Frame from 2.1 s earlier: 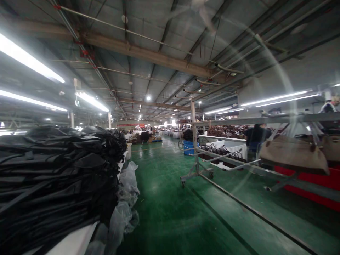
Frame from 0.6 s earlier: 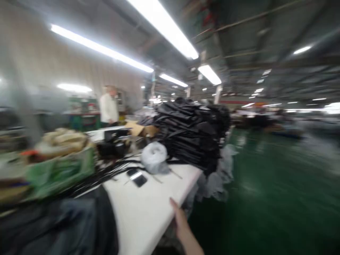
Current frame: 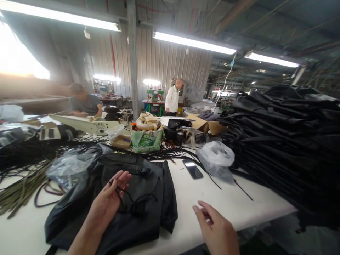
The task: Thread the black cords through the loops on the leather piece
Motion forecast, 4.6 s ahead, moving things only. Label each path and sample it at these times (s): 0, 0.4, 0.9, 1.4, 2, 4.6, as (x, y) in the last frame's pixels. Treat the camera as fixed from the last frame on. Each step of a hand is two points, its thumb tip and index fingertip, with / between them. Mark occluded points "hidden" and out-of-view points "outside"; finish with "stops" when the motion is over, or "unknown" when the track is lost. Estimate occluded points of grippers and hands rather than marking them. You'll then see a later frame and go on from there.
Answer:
black cord: (130, 200) (121, 190) (116, 189) (115, 192) (119, 194) hidden
left hand: (118, 181)/(121, 174) (113, 172)/(117, 164) (102, 176)/(109, 166) (104, 183)/(110, 179) (101, 181)/(110, 178) unknown
right hand: (195, 210)/(196, 206) (126, 210)/(127, 184) (122, 194)/(119, 190) (124, 197)/(117, 191) (128, 199)/(122, 195) unknown

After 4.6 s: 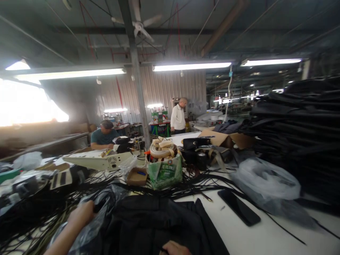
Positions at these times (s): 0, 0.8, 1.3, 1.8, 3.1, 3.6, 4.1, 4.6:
black cord: hidden hidden hidden (175, 226) (182, 211) (183, 217) (182, 215) (153, 250)
small black plastic cord lock: hidden hidden hidden (132, 195) (173, 213) (173, 217) (173, 219) (163, 212)

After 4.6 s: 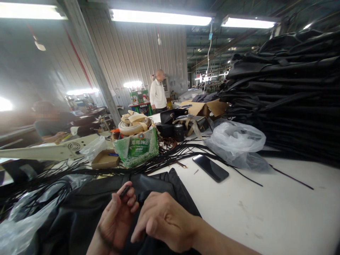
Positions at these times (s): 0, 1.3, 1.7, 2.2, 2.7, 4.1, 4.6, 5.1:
black cord: (106, 239) (146, 236) (143, 247) outside (141, 199) (143, 212) (140, 208) (145, 198)
small black plastic cord lock: (125, 191) (136, 196) (122, 190) (126, 191) (127, 191) (143, 207) (141, 204) (139, 205)
left hand: (117, 194)/(128, 185) (133, 196)/(143, 190) (119, 190)/(129, 184) (125, 193)/(132, 184) (125, 194)/(133, 184) (139, 209)/(149, 203) (137, 204)/(146, 196) (138, 208)/(145, 197)
right hand: (146, 224)/(137, 250) (142, 200)/(139, 184) (143, 241)/(145, 230) outside/(139, 252) (151, 187)/(146, 179) (148, 205)/(140, 208) (146, 199)/(139, 200) (144, 201)/(145, 194)

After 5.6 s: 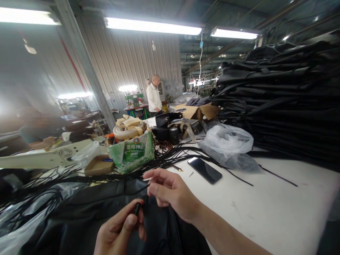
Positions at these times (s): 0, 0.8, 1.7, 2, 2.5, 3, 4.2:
black cord: (142, 189) (140, 200) (133, 207) (137, 205) (140, 208) (141, 209) (144, 222)
small black plastic cord lock: (137, 209) (122, 203) (119, 204) (123, 206) (126, 206) (128, 207) (130, 208)
left hand: (138, 214)/(143, 202) (121, 207)/(127, 198) (120, 207)/(123, 204) (121, 211)/(125, 206) (125, 209)/(127, 202) (129, 213)/(129, 202) (132, 212)/(129, 201)
right hand: (148, 187)/(143, 179) (141, 203)/(136, 198) (135, 210)/(134, 211) (139, 210)/(134, 210) (138, 212)/(142, 222) (139, 214)/(143, 222) (129, 213)/(132, 218)

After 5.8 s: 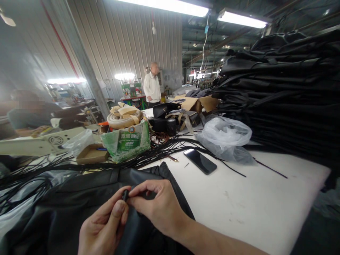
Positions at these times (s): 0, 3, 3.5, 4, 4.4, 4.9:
black cord: (133, 198) hidden hidden (144, 193) (135, 210) (121, 206)
small black plastic cord lock: (125, 196) hidden hidden (131, 189) (127, 193) (108, 186)

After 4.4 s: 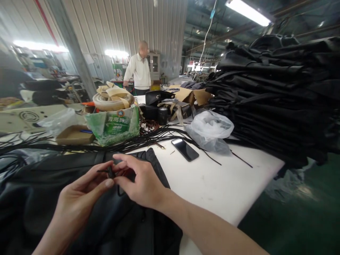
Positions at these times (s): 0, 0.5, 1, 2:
black cord: (118, 188) (104, 183) (117, 169) (120, 205)
small black plastic cord lock: (110, 173) (91, 164) (84, 163) (99, 167)
left hand: (115, 183)/(109, 165) (95, 169)/(98, 159) (86, 167)/(90, 159) (104, 170)/(103, 160)
right hand: (113, 182)/(109, 159) (99, 233)/(84, 240) (127, 158)/(121, 151) (128, 153)/(122, 150)

